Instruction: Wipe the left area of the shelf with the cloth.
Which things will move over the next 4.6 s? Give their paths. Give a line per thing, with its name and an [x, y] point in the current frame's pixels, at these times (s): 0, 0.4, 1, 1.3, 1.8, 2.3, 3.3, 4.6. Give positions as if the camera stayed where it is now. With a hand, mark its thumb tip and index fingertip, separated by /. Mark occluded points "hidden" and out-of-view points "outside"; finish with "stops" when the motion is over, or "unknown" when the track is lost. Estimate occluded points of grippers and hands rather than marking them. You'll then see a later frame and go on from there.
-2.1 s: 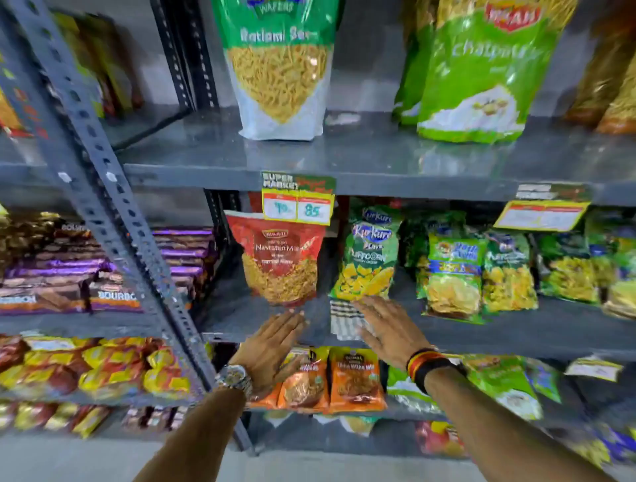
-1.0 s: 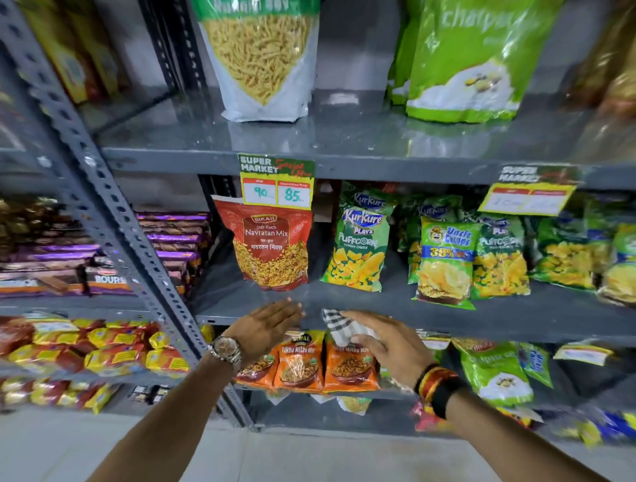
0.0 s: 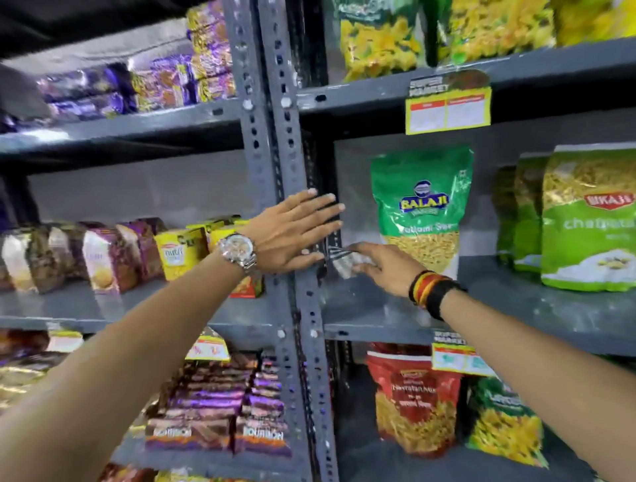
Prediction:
white and grey checked cloth: [347, 262] [334, 248] [327, 274] [331, 274] [344, 286] [358, 292] [432, 303] [483, 322]
left hand: [325, 250]/[337, 215] [319, 245]/[334, 218] [320, 244]/[332, 217] [320, 245]/[333, 217] [323, 247]/[333, 217] [325, 246]/[333, 217] [324, 247]/[328, 219] [399, 332]/[381, 296]
right hand: [360, 266]/[350, 250] [334, 245]/[333, 243] [324, 280]/[319, 281] [331, 280]/[322, 275] [348, 292]/[335, 281] [364, 296]/[352, 285] [434, 308]/[417, 294] [485, 326]/[462, 314]

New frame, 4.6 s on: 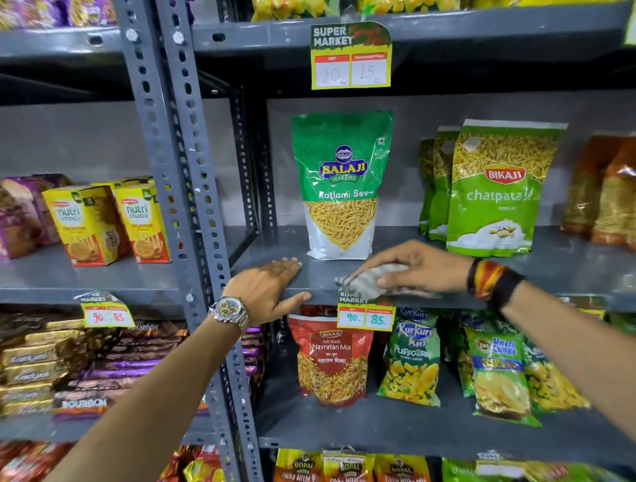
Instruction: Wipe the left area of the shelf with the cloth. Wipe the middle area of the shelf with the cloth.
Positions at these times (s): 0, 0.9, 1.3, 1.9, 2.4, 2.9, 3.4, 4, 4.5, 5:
white and grey checked cloth: [376, 281] [396, 280] [423, 279] [398, 210] [382, 225] [404, 253] [395, 261] [437, 280] [498, 239] [470, 255]
left hand: [307, 293]/[297, 260] [308, 293]/[300, 262] [353, 298]/[345, 265] [371, 300]/[370, 266] [369, 301]/[371, 267] [368, 300]/[368, 268] [360, 298]/[357, 266] [362, 298]/[358, 266] [386, 299]/[384, 268] [436, 299]/[430, 264]
right hand: [377, 285]/[360, 274] [403, 284]/[390, 273] [432, 284]/[418, 274] [401, 211]/[399, 207] [384, 228]/[378, 223] [409, 256]/[397, 249] [399, 266]/[386, 255] [436, 283]/[419, 272] [503, 245]/[486, 230] [478, 260]/[463, 248]

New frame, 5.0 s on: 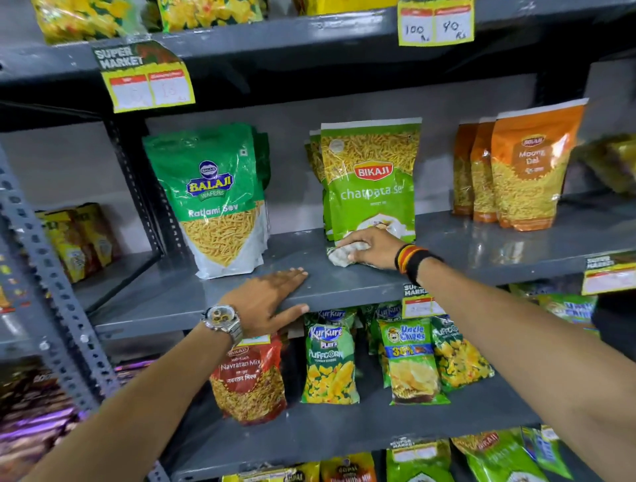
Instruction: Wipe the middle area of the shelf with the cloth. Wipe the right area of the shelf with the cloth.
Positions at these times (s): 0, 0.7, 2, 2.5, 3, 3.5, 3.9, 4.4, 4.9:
white and grey checked cloth: [347, 253] [330, 255] [411, 241] [459, 229] [492, 242] [468, 195] [415, 202] [424, 225] [442, 226]
left hand: [303, 305]/[304, 269] [304, 306]/[303, 269] [387, 284]/[368, 258] [390, 284]/[370, 261] [388, 284]/[368, 261] [439, 291]/[437, 255] [440, 287]/[442, 250] [442, 288]/[444, 252] [425, 286]/[415, 251]
right hand: [353, 258]/[341, 248] [336, 257]/[325, 250] [415, 242]/[399, 235] [461, 234]/[445, 226] [500, 244]/[481, 236] [473, 200]/[461, 193] [421, 202]/[413, 200] [429, 228]/[413, 222] [449, 229]/[437, 226]

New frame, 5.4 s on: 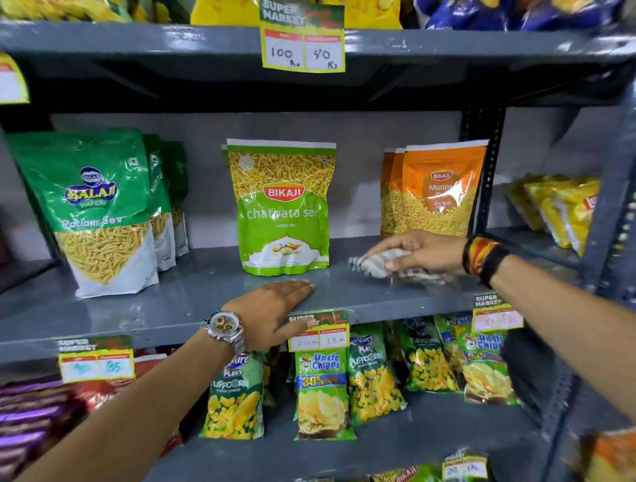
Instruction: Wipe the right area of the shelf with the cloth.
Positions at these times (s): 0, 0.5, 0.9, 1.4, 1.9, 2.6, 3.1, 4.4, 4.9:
white and grey checked cloth: [386, 263] [394, 270] [356, 255] [386, 254] [441, 262] [459, 254] [514, 274] [496, 216] [450, 224]
left hand: [311, 319]/[312, 280] [312, 318]/[312, 281] [342, 310]/[339, 274] [343, 309]/[340, 277] [364, 308]/[349, 279] [429, 294]/[398, 269] [446, 300]/[414, 271] [498, 297]/[481, 266] [488, 297]/[482, 263]
right hand: [388, 270]/[370, 261] [396, 275]/[377, 266] [357, 258]/[345, 252] [389, 258]/[373, 251] [446, 269]/[427, 259] [465, 255]/[447, 250] [517, 278]/[493, 269] [503, 221]/[489, 216] [457, 224]/[452, 225]

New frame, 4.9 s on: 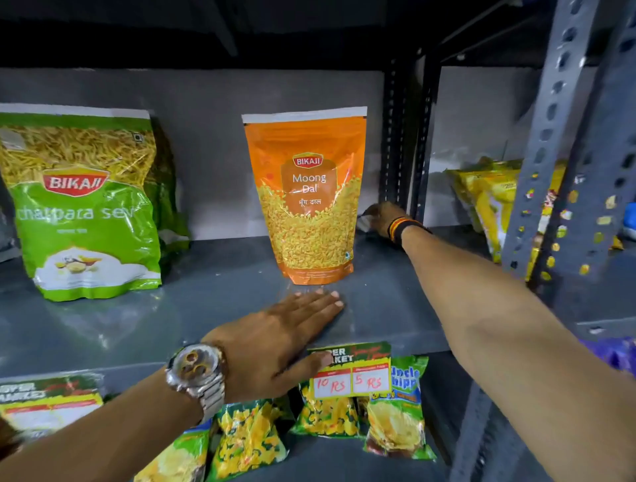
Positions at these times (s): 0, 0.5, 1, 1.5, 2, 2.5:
white and grey checked cloth: [365, 223] [365, 243] [377, 274] [380, 283] [343, 334] outside
left hand: [328, 352]/[339, 295] [329, 358]/[341, 299] [299, 358]/[313, 296] [270, 362]/[281, 303] [269, 363]/[277, 306] outside/[272, 416]
right hand: [371, 224]/[369, 224] [375, 245]/[360, 250] [387, 278]/[366, 272] [386, 289]/[373, 287] [349, 338]/[326, 320] outside

